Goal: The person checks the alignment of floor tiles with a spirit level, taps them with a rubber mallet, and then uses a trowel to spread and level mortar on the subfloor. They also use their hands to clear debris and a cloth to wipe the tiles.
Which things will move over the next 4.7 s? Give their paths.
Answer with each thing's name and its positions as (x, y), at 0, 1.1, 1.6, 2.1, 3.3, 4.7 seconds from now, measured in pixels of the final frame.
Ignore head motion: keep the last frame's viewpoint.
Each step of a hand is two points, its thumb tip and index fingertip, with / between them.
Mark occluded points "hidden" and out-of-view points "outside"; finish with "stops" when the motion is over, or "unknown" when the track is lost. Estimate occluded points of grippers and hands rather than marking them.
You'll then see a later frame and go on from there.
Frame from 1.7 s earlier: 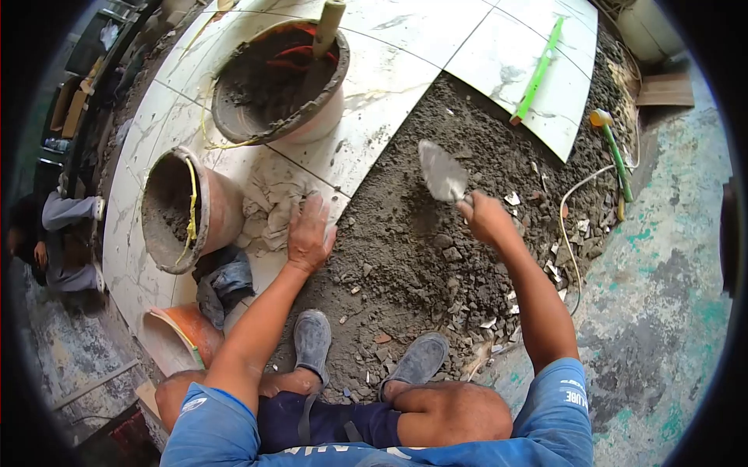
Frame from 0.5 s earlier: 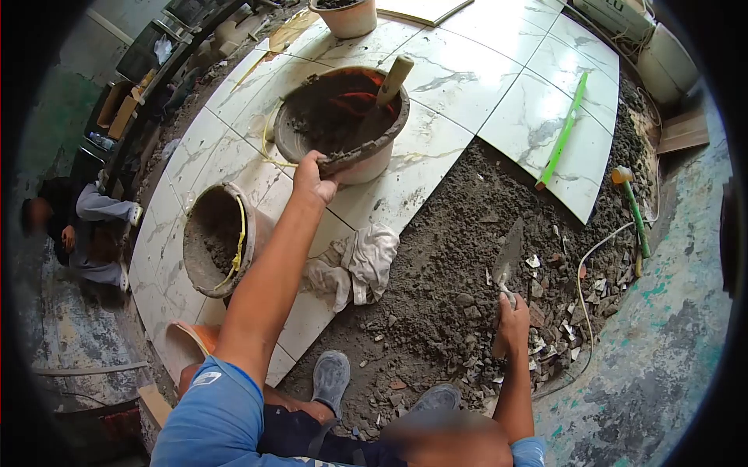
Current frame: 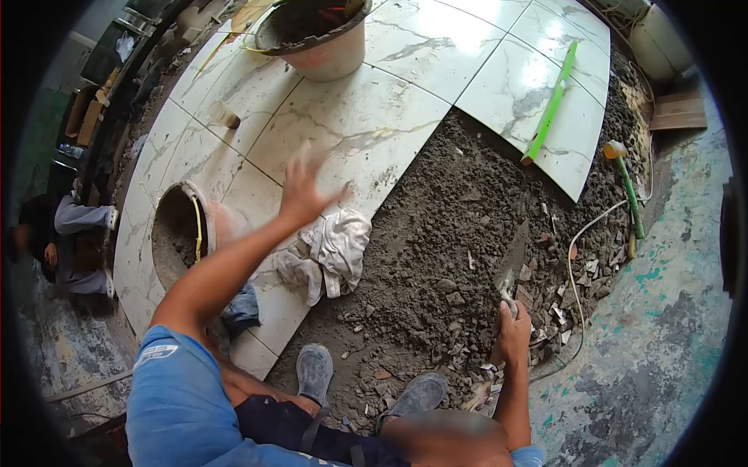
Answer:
metal mortar trowel: (512, 264) (514, 263) (504, 247) (449, 164) (491, 242) (575, 294)
dirty white cloth: (326, 255) (406, 106) (307, 324) (293, 187) (287, 184) (287, 184)
left hand: (337, 202)/(319, 155) (426, 144)/(429, 117) (304, 291)/(308, 273) (261, 178)/(253, 162) (327, 211)/(308, 185) unknown
right hand: (502, 303)/(500, 310) (503, 301)/(501, 308) (497, 294)/(496, 295) (443, 193)/(451, 196) (496, 274)/(492, 284) (537, 335)/(543, 335)

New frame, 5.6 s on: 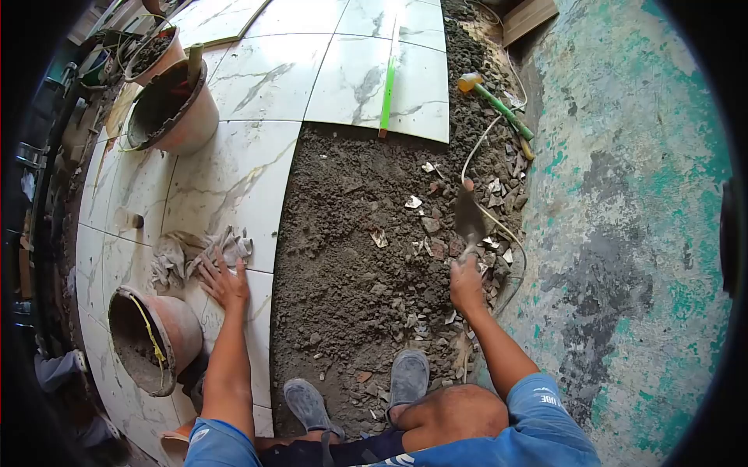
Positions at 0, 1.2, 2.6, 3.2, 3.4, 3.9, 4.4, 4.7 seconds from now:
metal mortar trowel: (469, 218) (425, 234) (427, 148) (443, 145) (432, 146) (432, 142) (417, 137) (423, 141)
right hand: (452, 268)/(463, 263) (442, 258)/(447, 269) (453, 173)/(457, 165) (466, 172)/(472, 161) (455, 171)/(461, 162) (454, 171)/(461, 162) (441, 162)/(447, 154) (446, 166)/(453, 157)

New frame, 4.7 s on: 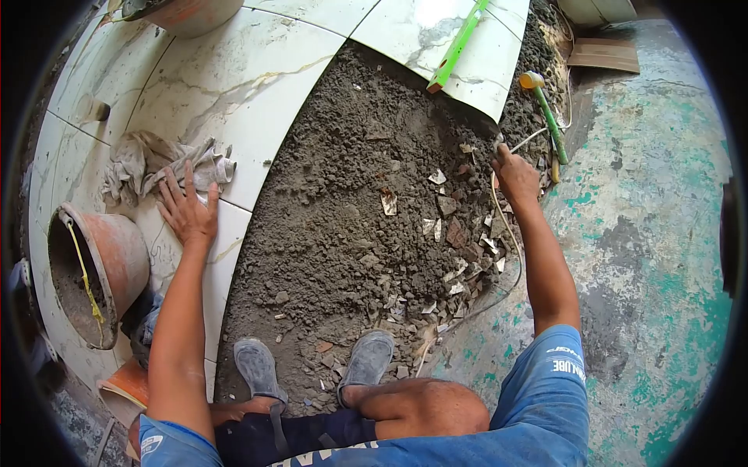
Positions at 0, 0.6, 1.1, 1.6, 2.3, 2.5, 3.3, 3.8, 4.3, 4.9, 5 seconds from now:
metal mortar trowel: (478, 120) (469, 112) (443, 92) (431, 87) (416, 81) (423, 76) (412, 75) (385, 63) (379, 63) (429, 88) (441, 97)
right hand: (491, 158)/(501, 151) (485, 151)/(494, 143) (463, 129)/(472, 122) (451, 125)/(463, 122) (439, 115)/(452, 111) (445, 114)/(457, 109) (428, 106)/(445, 108) (403, 92)/(419, 92) (399, 93)/(417, 95) (443, 122)/(456, 122) (453, 130)/(466, 132)

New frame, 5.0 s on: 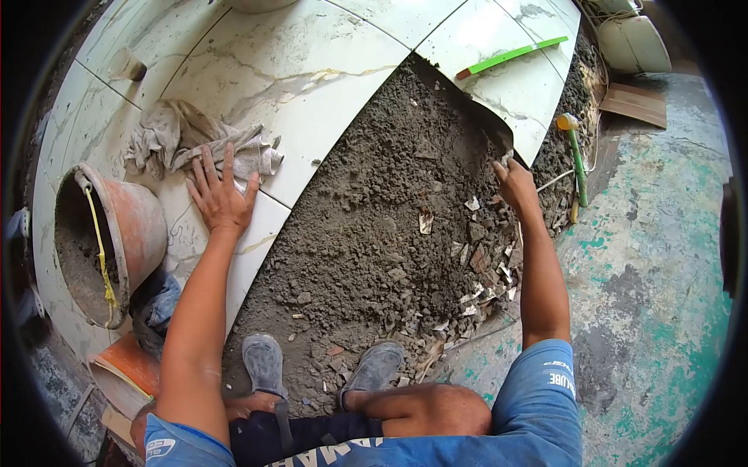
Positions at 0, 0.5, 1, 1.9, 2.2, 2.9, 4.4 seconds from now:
metal mortar trowel: (491, 128) (514, 146) (481, 125) (460, 108) (417, 208) (351, 218) (445, 272)
right hand: (497, 164)/(507, 166) (520, 185)/(530, 190) (497, 161)/(507, 162) (462, 155)/(473, 157) (441, 243)/(451, 240) (385, 260)/(390, 255) (446, 316)/(455, 311)

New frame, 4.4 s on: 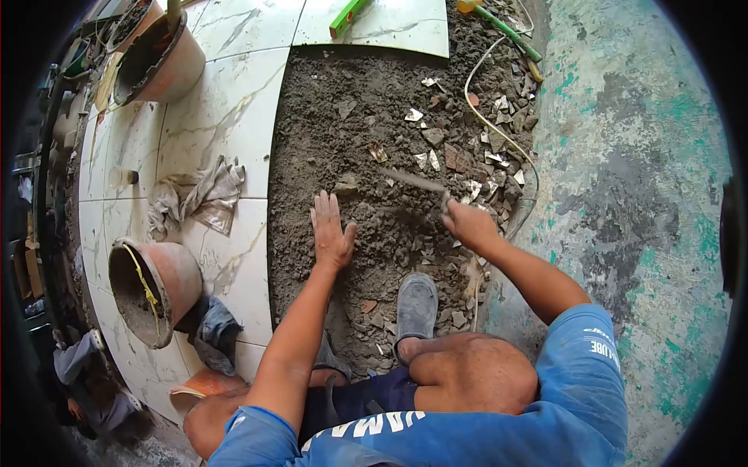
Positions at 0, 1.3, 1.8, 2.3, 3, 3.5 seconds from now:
metal mortar trowel: (416, 182) (447, 203) (424, 147) (410, 99) (397, 80) (394, 78)
left hand: (361, 225)/(332, 194) (382, 191)/(367, 164) (394, 223)/(386, 195) (349, 220)/(334, 197) (368, 235)/(354, 206) (365, 237)/(348, 209)
right hand: (442, 222)/(452, 215) (469, 227)/(476, 234) (445, 166)/(460, 174) (431, 123)/(439, 133) (422, 111)/(426, 102) (417, 104)/(422, 96)

